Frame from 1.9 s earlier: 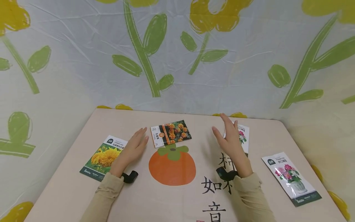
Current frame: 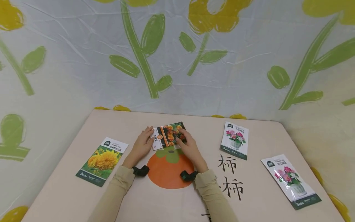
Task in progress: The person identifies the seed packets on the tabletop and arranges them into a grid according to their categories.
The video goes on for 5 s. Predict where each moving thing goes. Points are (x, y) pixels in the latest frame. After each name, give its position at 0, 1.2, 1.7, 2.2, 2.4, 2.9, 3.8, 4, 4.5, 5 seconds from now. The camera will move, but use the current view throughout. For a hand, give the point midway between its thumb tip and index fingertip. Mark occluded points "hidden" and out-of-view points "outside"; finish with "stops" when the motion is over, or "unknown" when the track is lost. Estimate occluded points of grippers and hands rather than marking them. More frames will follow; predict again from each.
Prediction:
left hand: (159, 134) (160, 135) (159, 135) (160, 135) (160, 136) (161, 137) (162, 138) (162, 139) stops
right hand: (183, 134) (184, 137) (186, 141) (186, 137) (185, 137) (185, 135) (185, 131) (185, 131) stops

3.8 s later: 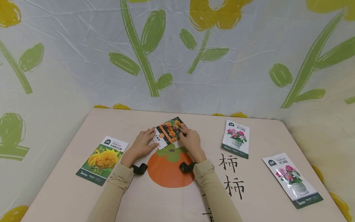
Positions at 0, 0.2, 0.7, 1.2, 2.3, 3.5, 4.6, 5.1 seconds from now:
left hand: (163, 137) (163, 138) (164, 139) (165, 139) stops
right hand: (186, 130) (185, 129) (185, 129) (184, 128) (181, 125) (178, 121) (175, 125) (176, 132)

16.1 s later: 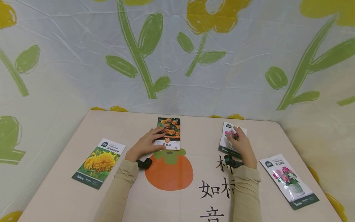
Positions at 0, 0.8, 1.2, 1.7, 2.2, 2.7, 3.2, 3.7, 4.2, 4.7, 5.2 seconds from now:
pink flower seed packet: (233, 140) (233, 140) (233, 140) (232, 140) (229, 139) (227, 138) (224, 138) (223, 137) (221, 137) (220, 137) (218, 137)

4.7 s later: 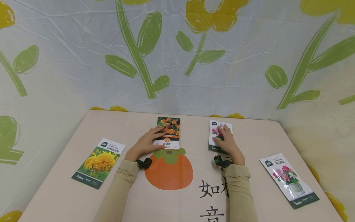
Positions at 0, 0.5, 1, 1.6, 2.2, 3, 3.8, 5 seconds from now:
pink flower seed packet: (220, 136) (218, 136) (216, 136) (214, 136) (213, 136) (210, 135) (208, 135) (204, 135)
right hand: (222, 132) (219, 132) (217, 131) (216, 131) (214, 131) (211, 131) (209, 131) (205, 131)

